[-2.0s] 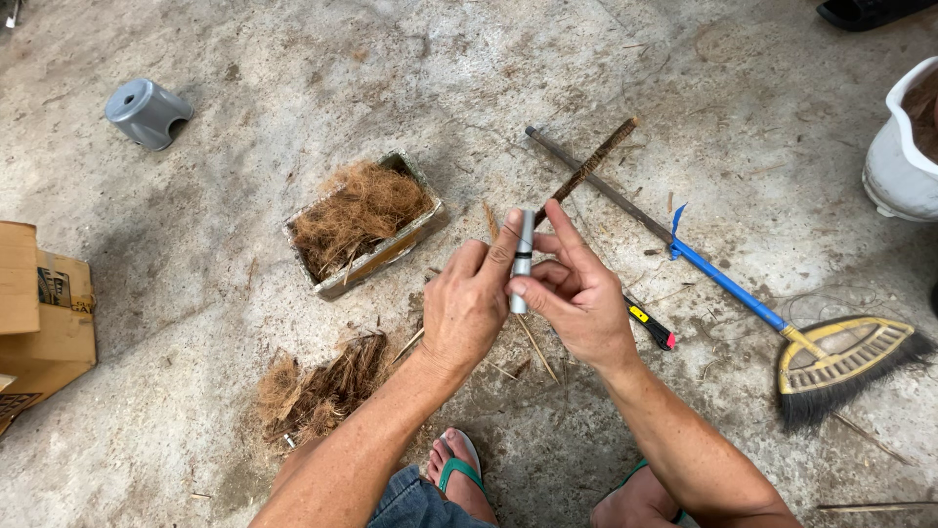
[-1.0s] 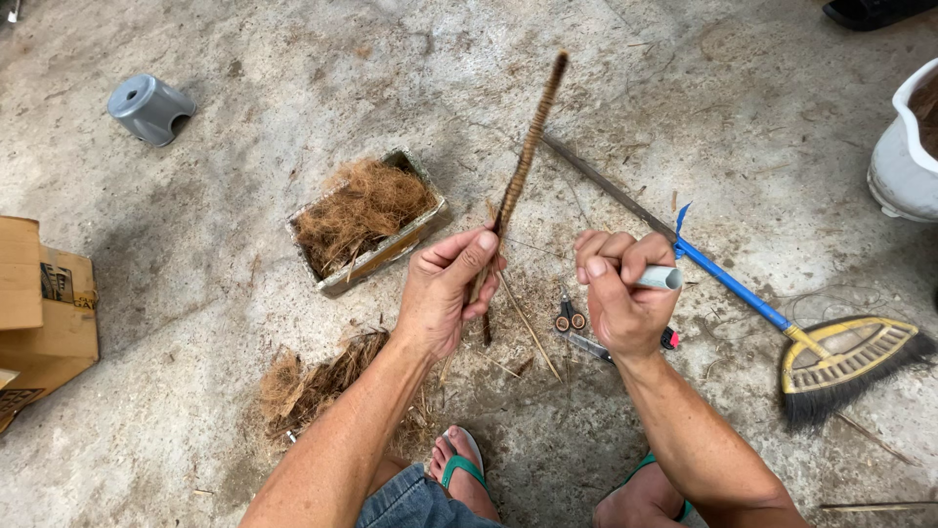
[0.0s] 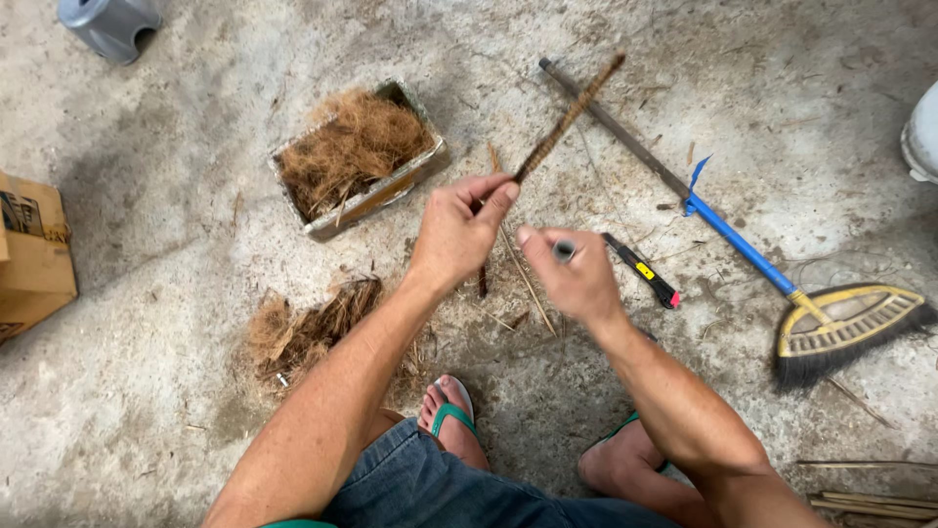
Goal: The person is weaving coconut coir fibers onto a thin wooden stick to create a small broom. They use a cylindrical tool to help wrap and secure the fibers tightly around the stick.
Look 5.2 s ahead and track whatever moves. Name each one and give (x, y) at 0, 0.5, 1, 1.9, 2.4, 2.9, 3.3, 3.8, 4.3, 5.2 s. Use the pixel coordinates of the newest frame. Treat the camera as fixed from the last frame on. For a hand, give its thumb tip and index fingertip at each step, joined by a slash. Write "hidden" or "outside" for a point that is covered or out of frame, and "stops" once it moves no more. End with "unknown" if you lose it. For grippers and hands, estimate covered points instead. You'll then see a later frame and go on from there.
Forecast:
fiber-wrapped wooden stick: (528, 166) (526, 194) (562, 199) (548, 179) (526, 198) (527, 202) (536, 199) (558, 198) (534, 209) (568, 201)
short gray plastic tube: (564, 252) (543, 209) (595, 191) (576, 183) (555, 227) (562, 217) (572, 213) (599, 205) (570, 216) (603, 223)
dark brown coconut husk strip: hidden hidden (472, 242) (427, 169) (477, 154) (475, 170) (486, 160) (518, 154) (507, 171) (488, 202)
left hand: (512, 192)/(515, 185) (500, 221)/(507, 222) (466, 260)/(467, 254) (423, 175)/(423, 178) (481, 172)/(480, 171) (493, 190)/(490, 189) (488, 202)/(484, 173) (343, 163)/(323, 134) (469, 224)/(516, 182) (489, 217)/(510, 209)
right hand: (524, 240)/(545, 280) (516, 206)/(507, 207) (567, 182)/(564, 193) (538, 179)/(537, 191) (504, 218)/(501, 221) (507, 220)/(509, 225) (518, 216)/(509, 207) (545, 207)/(540, 203) (521, 225)/(515, 223) (551, 216)/(537, 207)

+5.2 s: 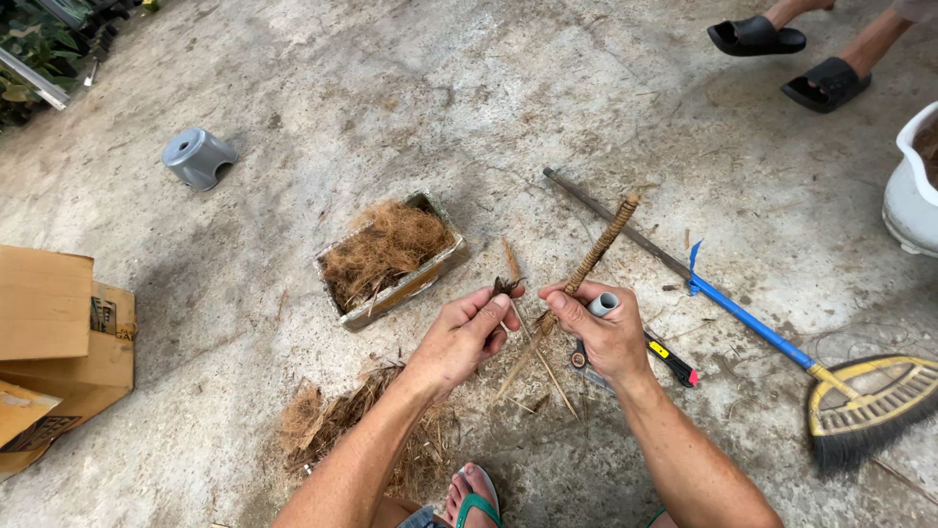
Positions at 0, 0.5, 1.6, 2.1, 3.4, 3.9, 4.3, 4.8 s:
fiber-wrapped wooden stick: (570, 287) (582, 282) (601, 296) (602, 296) (590, 293) (590, 291) (589, 292) (582, 287)
short gray plastic tube: (601, 305) (610, 304) (628, 318) (634, 321) (623, 315) (625, 310) (626, 311) (610, 319)
dark brown coconut husk strip: (504, 289) (531, 298) (556, 318) (553, 313) (545, 327) (551, 321) (554, 316) (550, 311)
left hand: (505, 301)/(523, 295) (526, 310)/(536, 296) (553, 335)/(550, 293) (541, 332)/(546, 292) (551, 339)/(552, 311) (553, 334)/(557, 311) (553, 331)/(559, 312) (546, 325)/(550, 310)
right hand: (557, 300)/(545, 293) (572, 292)/(553, 292) (605, 305)/(585, 306) (603, 305)/(590, 324) (595, 300)/(565, 299) (598, 295)/(570, 295) (596, 293)/(568, 287) (564, 329)/(565, 323)

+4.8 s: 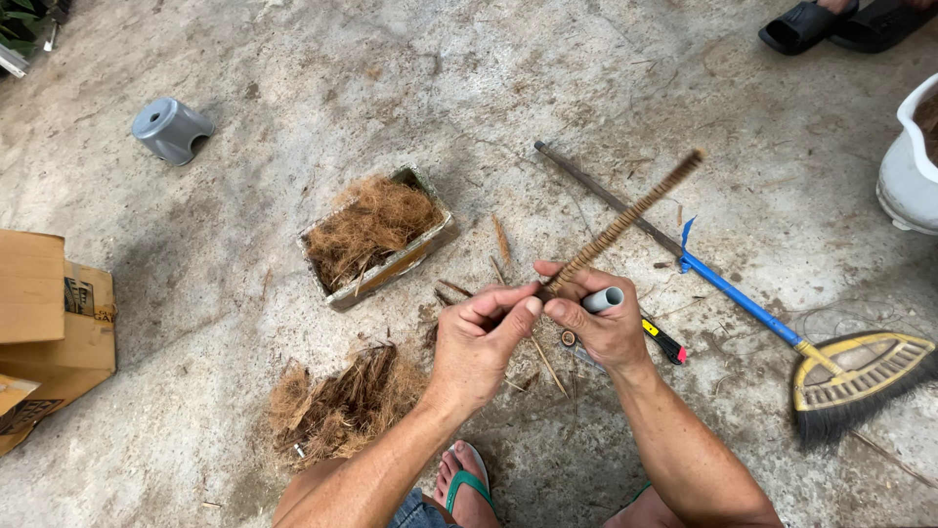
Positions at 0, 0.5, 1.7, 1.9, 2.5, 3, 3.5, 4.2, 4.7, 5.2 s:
fiber-wrapped wooden stick: (572, 268) (580, 286) (572, 279) (575, 280) (579, 281) (580, 281) (579, 281) (571, 281) stops
dark brown coconut husk strip: (539, 293) (543, 308) (520, 314) (519, 315) (521, 316) hidden hidden (515, 314) stops
left hand: (536, 309)/(540, 293) (541, 319)/(543, 302) (541, 319)/(533, 313) (540, 320)/(534, 317) (545, 325)/(538, 308) (542, 316)/(537, 276) (542, 314)/(548, 293) (536, 321)/(548, 308) (535, 323)/(535, 299) (541, 323)/(523, 281)

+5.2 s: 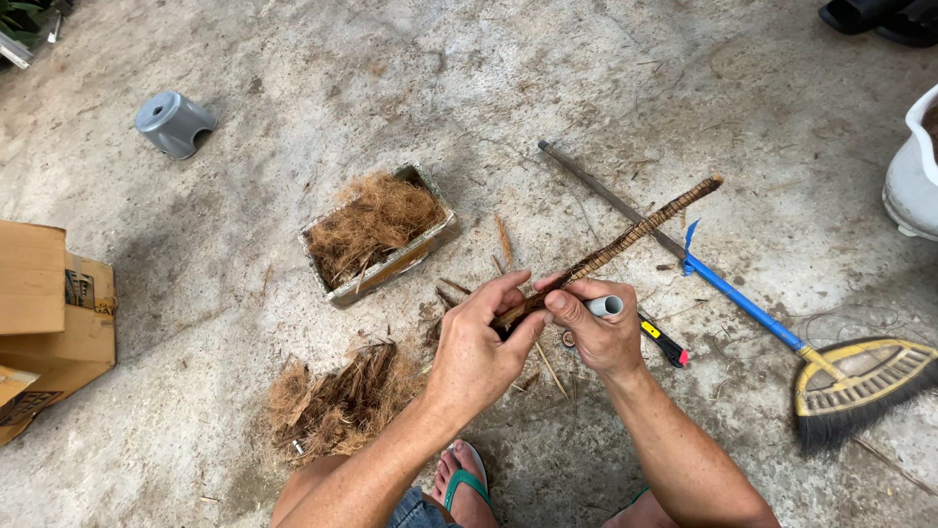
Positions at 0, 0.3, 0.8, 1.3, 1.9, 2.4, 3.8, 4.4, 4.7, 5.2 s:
fiber-wrapped wooden stick: (577, 273) (580, 276) (584, 272) (585, 283) (586, 292) (594, 290) (606, 272) (645, 210) (635, 207) (625, 215)
short gray plastic tube: (602, 307) (605, 310) (612, 304) (608, 315) (607, 317) (605, 316) (627, 302) (672, 232) (655, 228) (650, 231)
dark brown coconut husk strip: (525, 308) (526, 314) (528, 310) (535, 332) hidden hidden hidden (603, 239) (595, 233) (585, 240)
small light brown coir tuft: (504, 238) (504, 238) (504, 238) (504, 238) (504, 238) (504, 238) (504, 238) (504, 238) (503, 222) (524, 222)
left hand: (545, 319)/(527, 277) (538, 332)/(540, 306) (537, 335)/(548, 307) (532, 320)/(539, 354) (541, 334)/(554, 335) (534, 334)/(548, 322) (563, 320)/(575, 282) (486, 235)/(489, 233) (510, 228)/(484, 215) (512, 186)/(520, 194)
right hand: (555, 299)/(546, 294) (559, 305)/(559, 321) (568, 297)/(570, 319) (564, 319)/(563, 330) (563, 330)/(552, 320) (571, 340)/(555, 321) (574, 306)/(569, 292) (630, 228)/(632, 223) (614, 225)/(614, 220) (615, 229)/(612, 225)

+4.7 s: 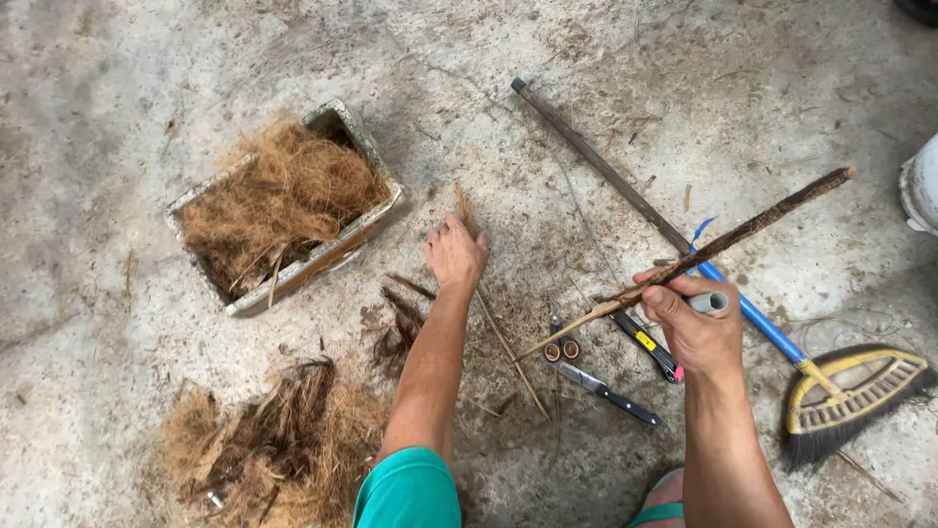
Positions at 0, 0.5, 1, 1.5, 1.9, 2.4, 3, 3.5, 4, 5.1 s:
fiber-wrapped wooden stick: (677, 270) (665, 281) (677, 311) (706, 362) (771, 437) (784, 471) (759, 504) (727, 465) (700, 441) (680, 455)
short gray plastic tube: (706, 304) (702, 310) (716, 348) (787, 410) (849, 502) (825, 506) (793, 511) (784, 502) (753, 486) (750, 503)
dark brown coconut husk strip: (623, 299) (611, 310) (615, 339) (630, 442) outside (689, 524) (669, 519) (653, 521) (635, 510) hidden
small light brown coir tuft: (465, 208) (499, 224) (515, 242) (505, 257) (533, 315) (597, 363) (598, 383) (594, 365) (590, 347) (568, 377)
left hand: (484, 236)/(450, 221) (497, 211)/(505, 217) (517, 260)/(522, 252) (537, 381)/(533, 331) outside/(594, 500) outside outside outside (649, 520)/(650, 490) outside/(654, 495)
right hand: (651, 294)/(647, 282) (653, 301)/(646, 290) (657, 330)/(647, 317) (676, 408)/(655, 364) (719, 508)/(694, 443) (725, 505)/(705, 454) (694, 508)/(680, 461) (690, 494)/(677, 449) (665, 475)/(650, 438) (664, 504)/(644, 464)

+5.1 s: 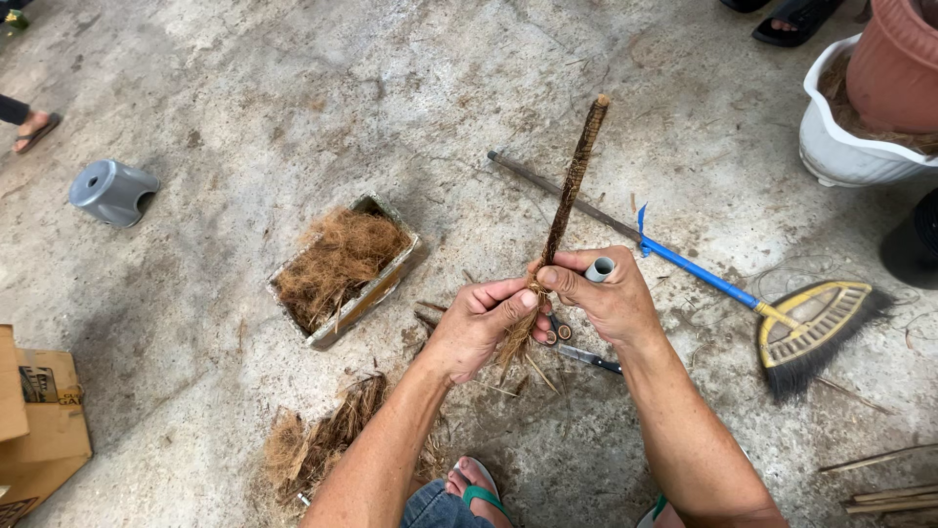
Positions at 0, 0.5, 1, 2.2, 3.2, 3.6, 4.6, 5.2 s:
fiber-wrapped wooden stick: (551, 246) (553, 248) (570, 258) (561, 255) (556, 258) (541, 250) (532, 257) (506, 252)
short gray plastic tube: (598, 270) (607, 270) (602, 285) (594, 294) (589, 290) (590, 288) (573, 306) (553, 310)
small light brown coir tuft: (531, 293) (531, 290) (535, 287) (536, 282) (534, 273) (525, 268) (518, 269) (497, 262)
left hand: (530, 299)/(549, 287) (531, 297)/(549, 286) (534, 303)/(545, 284) (529, 302)/(536, 274) (527, 300)/(528, 272) (518, 296)/(523, 274) (507, 293)/(510, 264) (487, 284)/(490, 268)
right hand: (545, 276)/(537, 264) (560, 277)/(541, 258) (544, 310)/(576, 304) (540, 305)/(560, 307) (538, 284)/(533, 272) (543, 283)/(535, 257) (526, 286)/(527, 276) (515, 293)/(514, 269)

